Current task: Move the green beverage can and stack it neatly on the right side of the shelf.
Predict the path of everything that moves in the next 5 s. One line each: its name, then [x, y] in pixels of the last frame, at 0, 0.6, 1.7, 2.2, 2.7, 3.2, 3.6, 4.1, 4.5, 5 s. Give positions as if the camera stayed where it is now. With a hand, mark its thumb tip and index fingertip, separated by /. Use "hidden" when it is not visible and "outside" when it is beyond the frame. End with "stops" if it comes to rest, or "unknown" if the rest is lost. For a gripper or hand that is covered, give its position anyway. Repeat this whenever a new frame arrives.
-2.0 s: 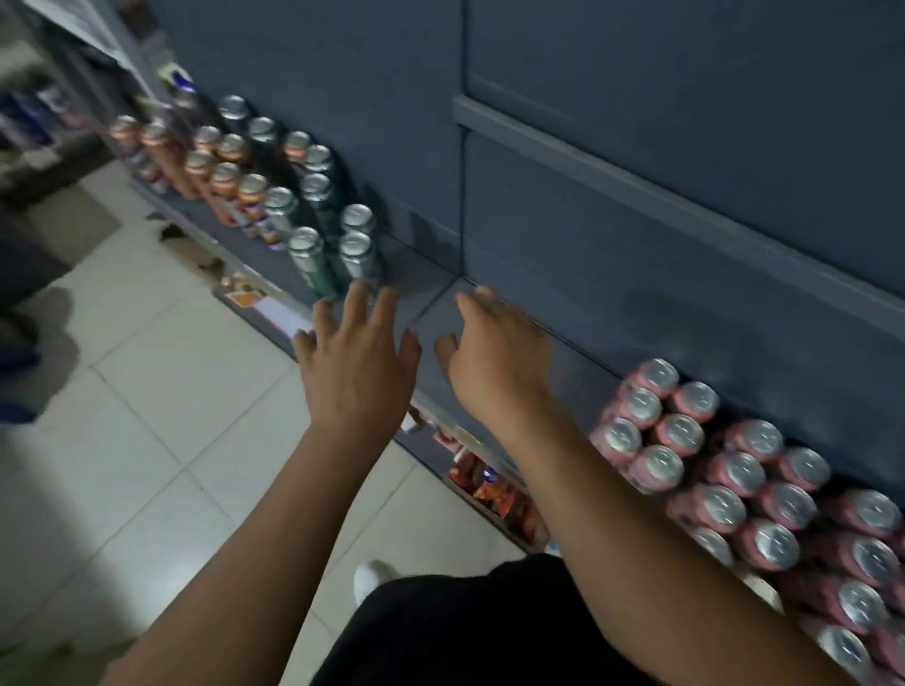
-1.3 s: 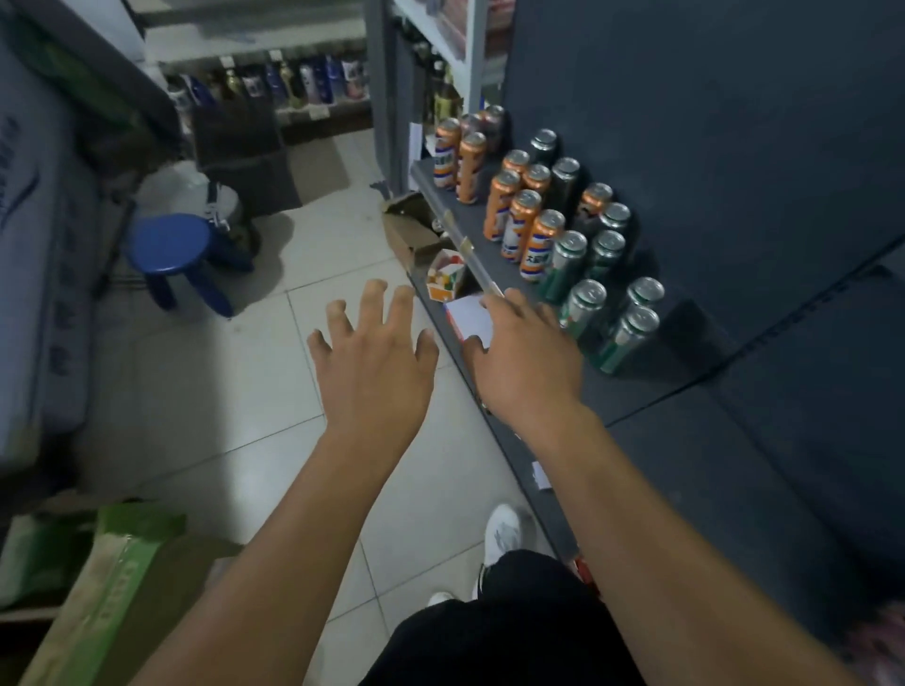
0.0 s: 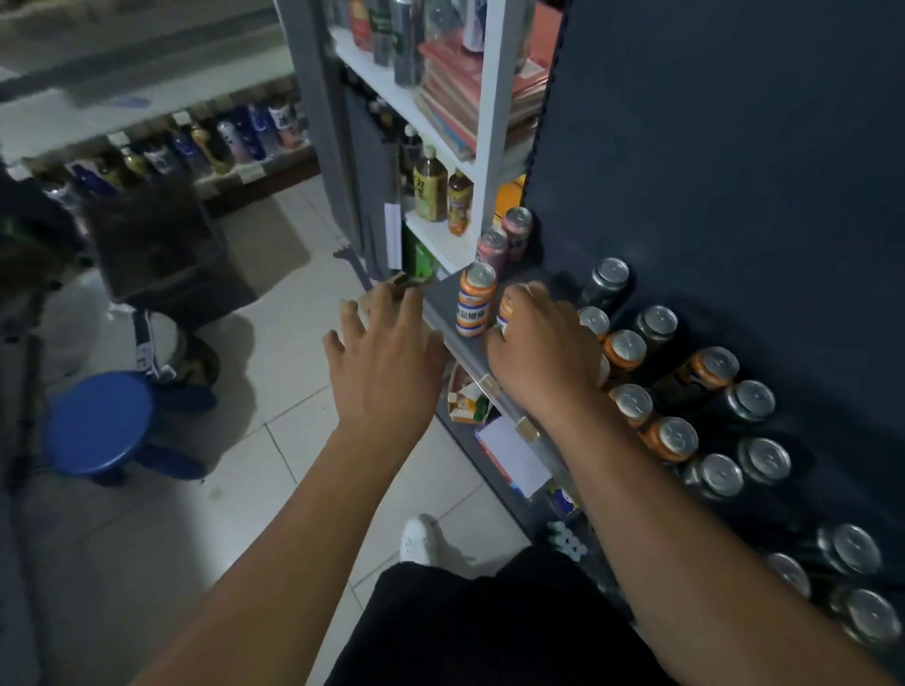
pink soda can: [491, 252] [491, 252] [491, 252] [493, 247] [484, 242] [491, 218] [519, 177] [543, 179] [542, 203] [555, 268]
pink soda can: [516, 232] [516, 232] [516, 232] [515, 223] [513, 234] [546, 223] [572, 232] [608, 229] [622, 248] [644, 307]
left hand: [432, 336]/[409, 297] [494, 243]/[479, 218] [487, 245]/[496, 219] [489, 270]/[493, 243] [485, 265]/[487, 243] [496, 210]/[485, 200] [523, 134]/[533, 167] [551, 138]/[561, 182] [541, 158]/[562, 204] [554, 213]/[594, 262]
right hand: [495, 328]/[508, 304] [551, 262]/[564, 248] [540, 224]/[558, 216] [518, 240]/[532, 205] [508, 236]/[532, 227] [539, 209]/[568, 208] [612, 196]/[580, 202] [632, 179]/[600, 205] [652, 194]/[617, 217] [673, 246]/[640, 271]

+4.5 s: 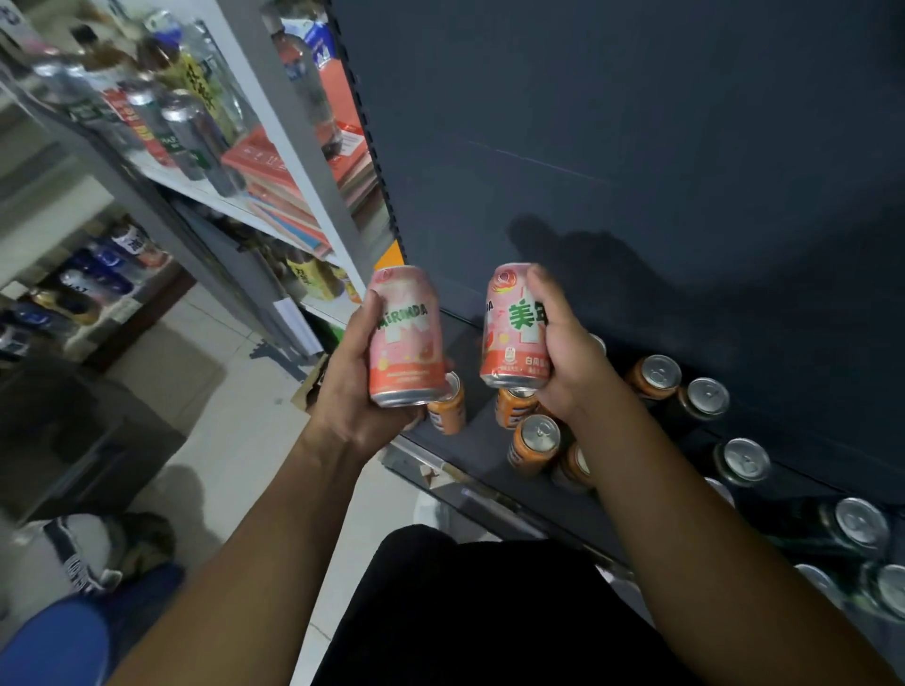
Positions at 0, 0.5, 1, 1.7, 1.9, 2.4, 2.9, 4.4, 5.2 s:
pink soda can: [406, 337] [446, 432] [531, 627] outside outside hidden outside outside outside
pink soda can: [516, 327] [564, 418] outside hidden hidden hidden hidden outside outside
left hand: [380, 296]/[431, 318] [415, 378]/[486, 411] [536, 609]/[577, 589] outside unknown
right hand: [521, 275]/[498, 295] [563, 367]/[543, 368] [717, 685]/[659, 637] unknown

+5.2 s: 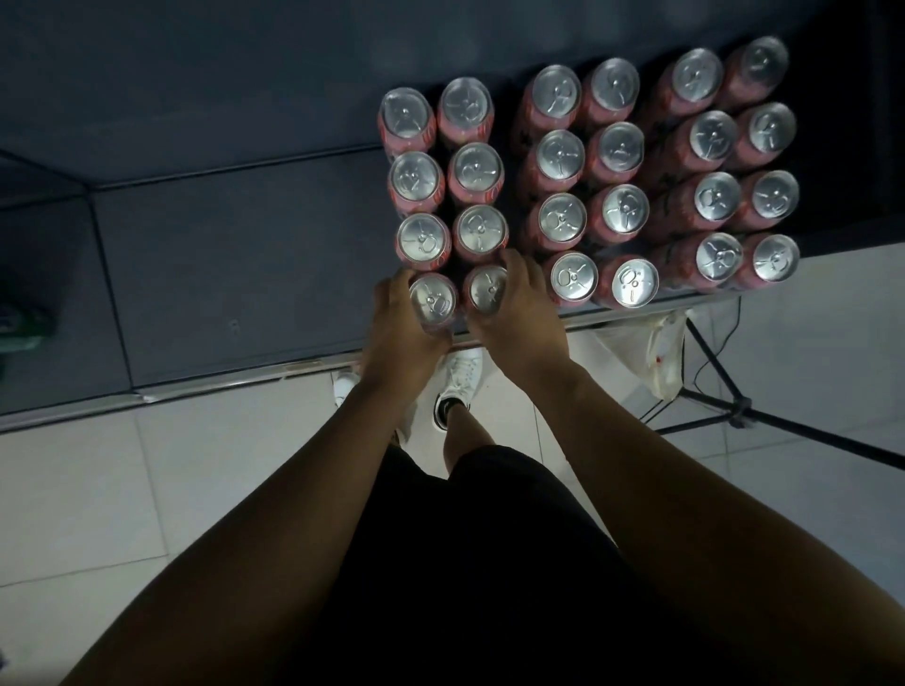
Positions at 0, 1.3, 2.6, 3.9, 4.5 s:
left hand: [457, 329]/[422, 273] outside outside outside outside
right hand: [466, 311]/[503, 249] outside outside outside outside

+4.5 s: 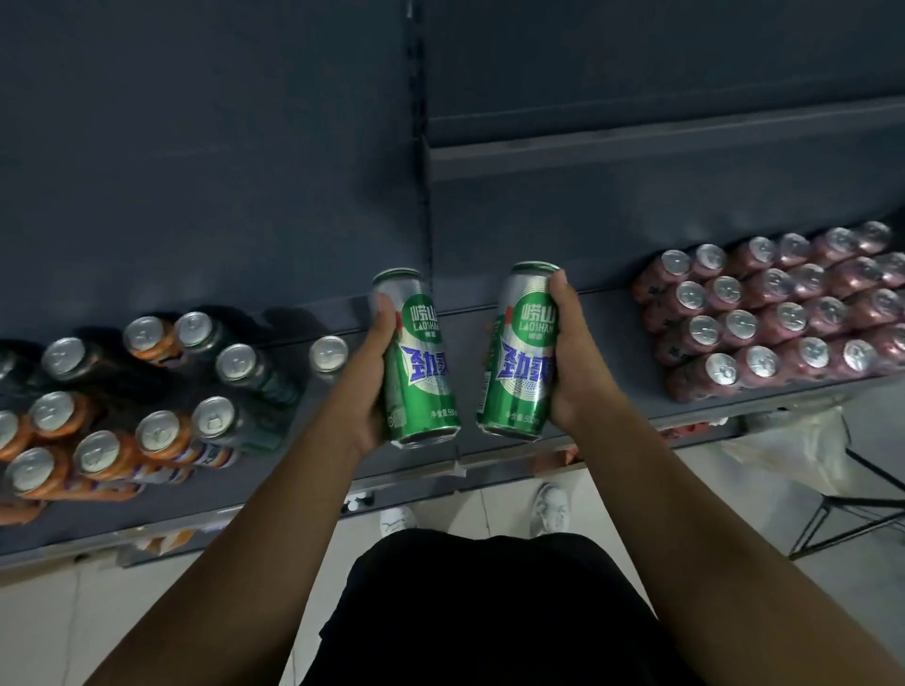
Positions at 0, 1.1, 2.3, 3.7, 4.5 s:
tall green and silver can: [416, 359] [619, 311] [597, 266] [589, 282] [589, 282]
tall green and silver can: [522, 351] [713, 306] [646, 256] [632, 272] [632, 272]
left hand: [392, 301]/[440, 332] [650, 263]/[628, 283] [620, 285]/[591, 255] [602, 311]/[584, 276] [629, 419]/[577, 383]
right hand: [546, 279]/[499, 319] [729, 251]/[694, 272] [637, 273]/[651, 243] [641, 302]/[646, 266] [654, 399]/[648, 338]

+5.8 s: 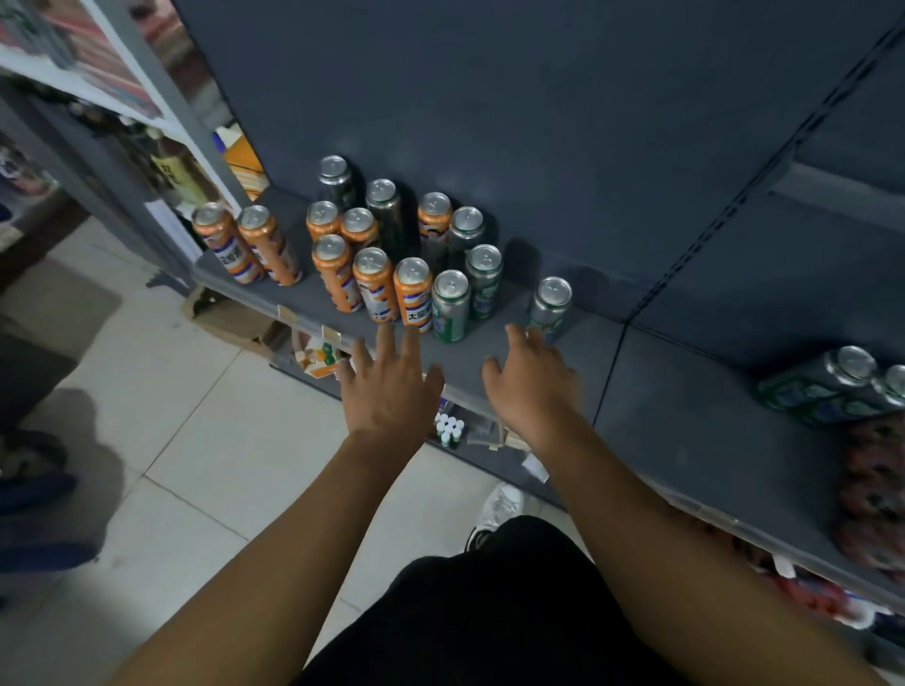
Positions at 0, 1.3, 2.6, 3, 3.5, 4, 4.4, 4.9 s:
tall green and silver can: [450, 306] [446, 306] [523, 262] [572, 269] [727, 371] [863, 490] [877, 472] [857, 428]
tall green and silver can: [547, 308] [551, 308] [612, 284] [655, 313] [845, 450] outside outside outside
left hand: [436, 363]/[408, 325] [480, 293]/[428, 304] [528, 205]/[550, 240] [607, 219]/[600, 250] [820, 348]/[758, 356] outside/[889, 473] outside outside/[884, 415]
right hand: [494, 354]/[512, 325] [527, 314]/[555, 296] [662, 229]/[599, 246] [694, 259]/[644, 278] outside/[832, 406] outside outside outside

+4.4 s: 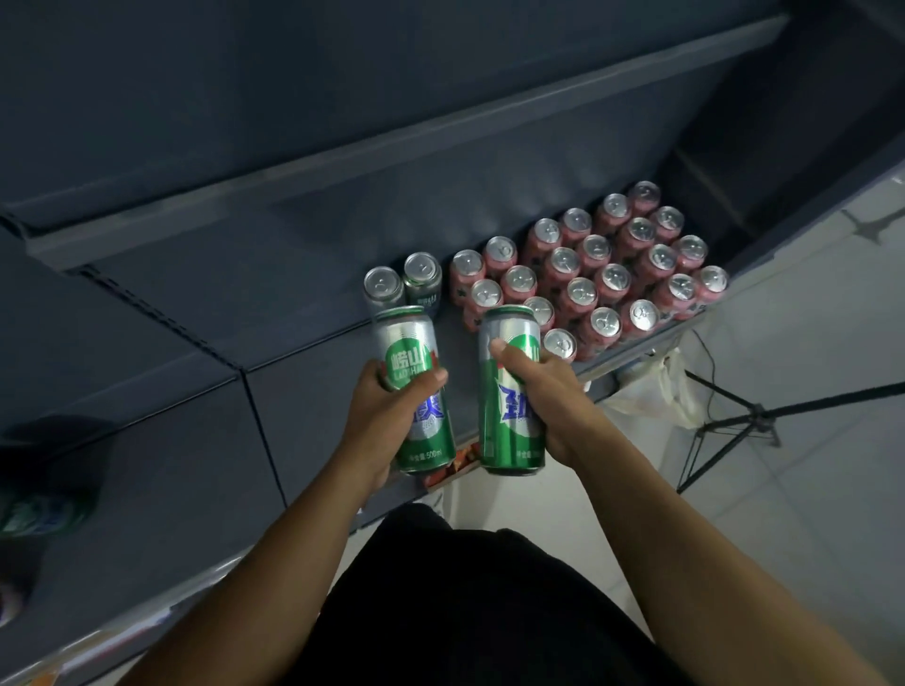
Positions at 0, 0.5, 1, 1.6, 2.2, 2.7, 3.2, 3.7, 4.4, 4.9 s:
tall green and silver can: [414, 390] [396, 353] [400, 326] stops
tall green and silver can: [511, 390] [477, 343] [459, 299] [446, 307] [438, 318] [440, 317] [441, 310] stops
left hand: [442, 377]/[421, 369] [417, 318]/[398, 331] [433, 341]/[393, 309] [431, 339]/[391, 321] [427, 344]/[383, 326] [430, 341]/[386, 321] [390, 338]/[355, 304] [362, 382]/[322, 353] [284, 668]/[215, 656] outside
right hand: [487, 346]/[491, 362] [451, 301]/[456, 312] [439, 310]/[462, 274] [434, 322]/[448, 286] [427, 331]/[444, 296] [430, 330]/[446, 289] [421, 308]/[434, 275] [397, 361]/[398, 328] [319, 598]/[296, 528] outside

